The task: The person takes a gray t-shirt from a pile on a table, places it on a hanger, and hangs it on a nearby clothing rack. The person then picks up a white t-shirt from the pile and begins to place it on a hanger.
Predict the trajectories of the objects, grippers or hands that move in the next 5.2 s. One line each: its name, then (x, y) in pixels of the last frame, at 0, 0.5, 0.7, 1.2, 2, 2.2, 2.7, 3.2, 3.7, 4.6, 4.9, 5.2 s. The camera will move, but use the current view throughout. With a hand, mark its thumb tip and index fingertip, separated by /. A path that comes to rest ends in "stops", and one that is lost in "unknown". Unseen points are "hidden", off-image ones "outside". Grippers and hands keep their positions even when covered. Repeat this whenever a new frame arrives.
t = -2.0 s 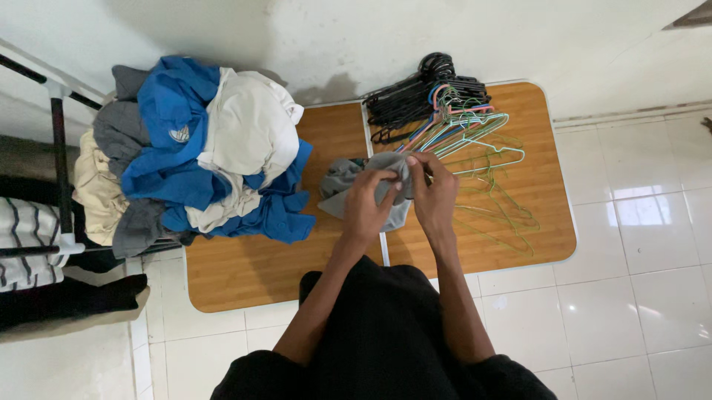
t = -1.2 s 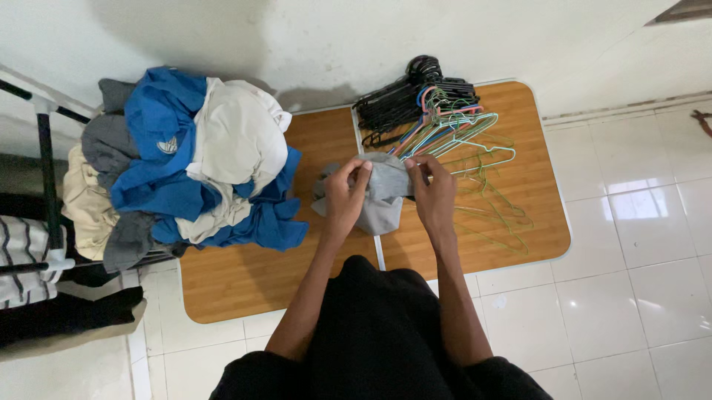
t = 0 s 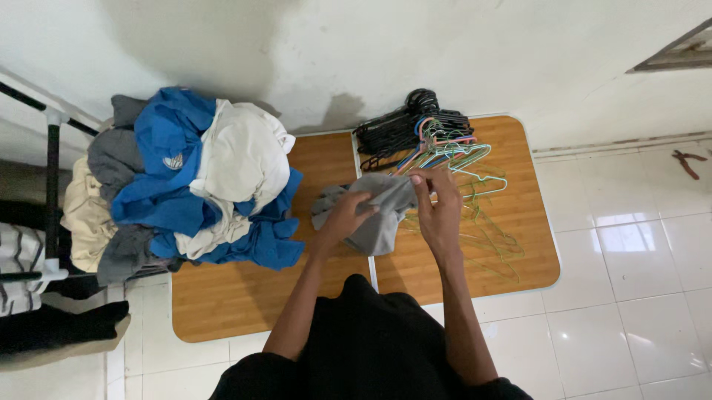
gray t-shirt: (376, 213) (383, 199) (380, 196) (369, 213) (375, 218) (370, 216) (379, 215) (384, 220) (388, 224) (390, 220) (380, 230) (381, 224)
left hand: (383, 207)/(375, 193) (364, 178)/(360, 176) (366, 177)/(362, 176) (368, 192)/(371, 186) (377, 201)/(380, 190) (368, 190)/(366, 178) (374, 198)/(371, 188) (381, 210)/(374, 195) (378, 203)/(375, 190) (374, 186)/(370, 188) (382, 186)/(379, 192) (372, 192)/(369, 189)
right hand: (414, 177)/(413, 174) (450, 177)/(450, 179) (440, 183)/(445, 183) (391, 202)/(389, 192) (387, 203)/(387, 186) (396, 206)/(392, 189) (400, 207)/(403, 184) (408, 202)/(406, 187) (401, 211)/(404, 186) (418, 197)/(414, 171) (389, 201)/(394, 181) (397, 192)/(395, 181)

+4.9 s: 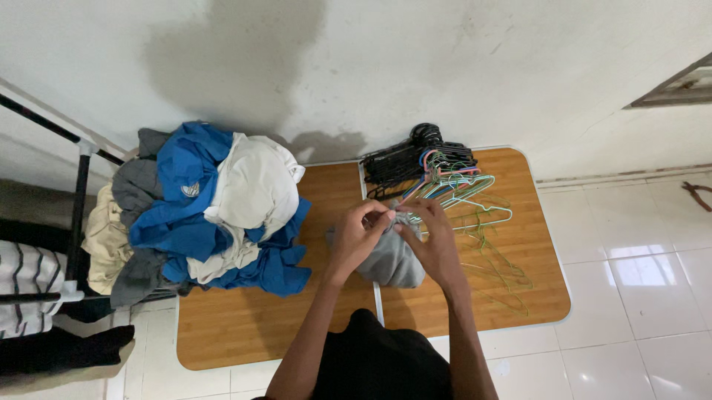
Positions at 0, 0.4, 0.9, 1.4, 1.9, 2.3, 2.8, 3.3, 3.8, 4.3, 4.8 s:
gray t-shirt: (389, 256) (391, 249) (375, 248) (376, 235) (372, 242) (380, 246) (372, 240) (387, 243) (375, 243) (386, 239) (381, 246)
left hand: (392, 213)/(388, 218) (382, 218)/(378, 215) (373, 204)/(373, 210) (349, 194)/(353, 198) (358, 196)/(356, 195) (371, 214)/(368, 211) (365, 198)/(367, 201) (385, 228)/(376, 213) (372, 195)/(372, 200) (374, 218)/(370, 213) (370, 210)/(367, 213)
right hand: (399, 227)/(403, 208) (406, 218)/(404, 208) (376, 238)/(384, 217) (408, 220)/(408, 213) (391, 217)/(395, 216) (391, 210)/(393, 211) (382, 222)/(388, 215) (395, 206)/(395, 210) (381, 226)/(393, 215) (399, 205)/(399, 204) (393, 216)/(400, 213)

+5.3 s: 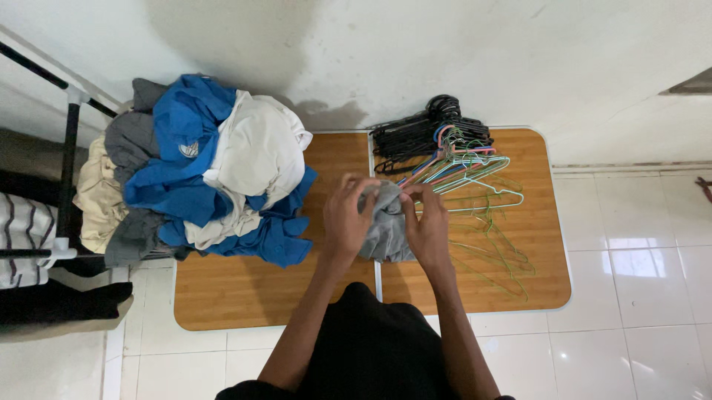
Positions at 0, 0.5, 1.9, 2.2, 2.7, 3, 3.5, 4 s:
gray t-shirt: (386, 224) (386, 229) (357, 222) (362, 225) (361, 224) (357, 226) (369, 215) (362, 223)
left hand: (376, 194)/(375, 183) (378, 193)/(372, 200) (346, 177)/(345, 169) (339, 176)/(339, 168) (331, 177)/(335, 181) (327, 181)/(335, 191) (359, 184)/(341, 170) (360, 187)/(354, 183)
right hand: (403, 195)/(407, 193) (392, 199)/(400, 191) (352, 227)/(367, 216) (394, 215)/(397, 206) (381, 214)/(385, 195) (367, 225)/(365, 207) (384, 218)/(377, 204) (374, 227)/(365, 219)

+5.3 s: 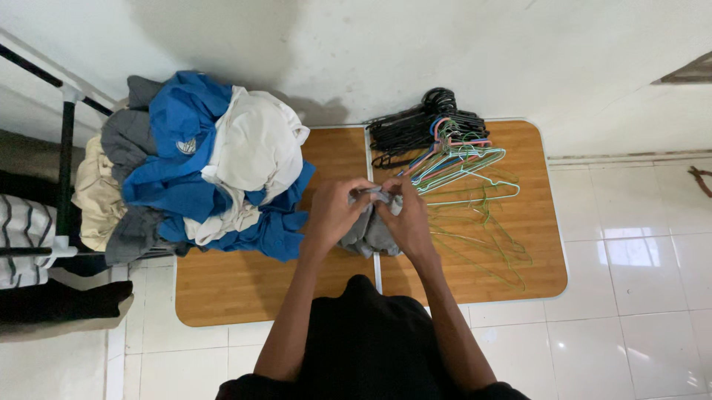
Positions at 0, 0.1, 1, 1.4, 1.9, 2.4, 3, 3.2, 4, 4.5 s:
gray t-shirt: (372, 226) (372, 224) (364, 214) (374, 211) (400, 215) (416, 202) (410, 197) (394, 202) (385, 196) (383, 197)
left hand: (376, 197)/(374, 188) (375, 190)/(372, 182) (322, 177)/(315, 175) (341, 189)/(335, 182) (373, 190)/(370, 181) (393, 179)/(388, 172) (422, 157)/(417, 150) (430, 157)/(430, 146) (433, 132)/(427, 122) (437, 133)/(433, 131)
right hand: (378, 202)/(388, 186) (377, 205)/(389, 187) (412, 197)/(415, 192) (426, 196)/(433, 186) (453, 208)/(452, 199) (459, 195)/(458, 190) (450, 144)/(459, 129) (443, 146)/(454, 123) (458, 138)/(464, 136) (457, 145)/(464, 133)

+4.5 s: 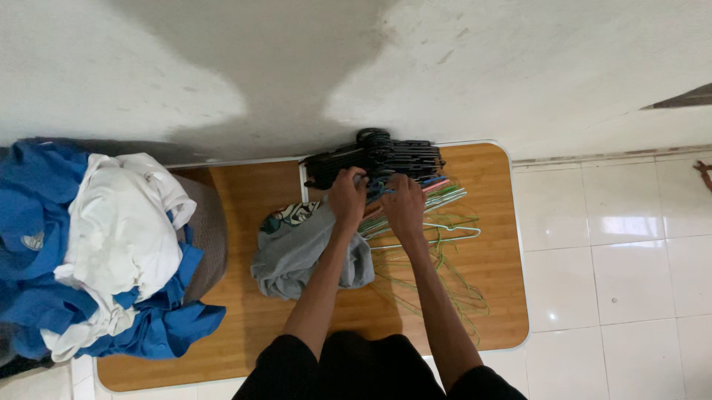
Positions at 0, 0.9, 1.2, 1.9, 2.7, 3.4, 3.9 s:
gray t-shirt: (303, 253) (304, 258) (314, 258) (290, 279) (284, 295) (251, 321) (217, 346)
black plastic hanger: hidden (372, 173) (360, 178) (326, 209) (294, 253) (265, 282) (262, 293)
left hand: (365, 176)/(362, 173) (337, 177)/(335, 175) (305, 190)/(303, 185) (261, 222)/(256, 213) (252, 271)/(241, 257) (199, 323)/(191, 311) (185, 355)/(168, 342)
right hand: (387, 192)/(393, 178) (385, 196)/(397, 178) (382, 192)/(392, 174) (378, 194)/(414, 176) (314, 251)/(318, 238) (318, 250)/(322, 257) (305, 263)/(306, 265)

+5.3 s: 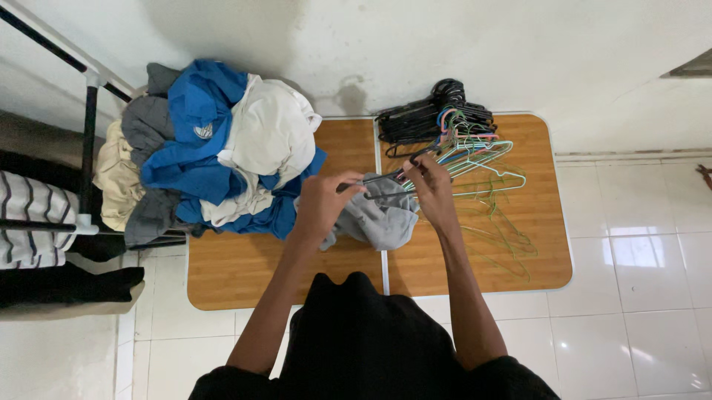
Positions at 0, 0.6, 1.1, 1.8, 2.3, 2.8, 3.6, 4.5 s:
gray t-shirt: (373, 214) (365, 215) (353, 208) (356, 203) (364, 201) (377, 203) (376, 197) (378, 191)
black plastic hanger: (389, 178) (393, 176) (376, 152) (348, 143) (355, 154) (385, 166) (400, 155) (413, 151)
left hand: (363, 187)/(359, 177) (382, 182)/(377, 175) (360, 165)/(350, 158) (331, 150)/(329, 146) (337, 159)/(333, 153) (369, 172)/(365, 161) (330, 173)/(329, 163) (309, 165)/(305, 160)
right hand: (407, 167)/(407, 172) (388, 171)/(391, 170) (356, 199)/(361, 187) (413, 194)/(424, 185) (443, 179)/(457, 172) (439, 174)/(445, 165) (441, 166)/(450, 155) (455, 160)/(465, 153)

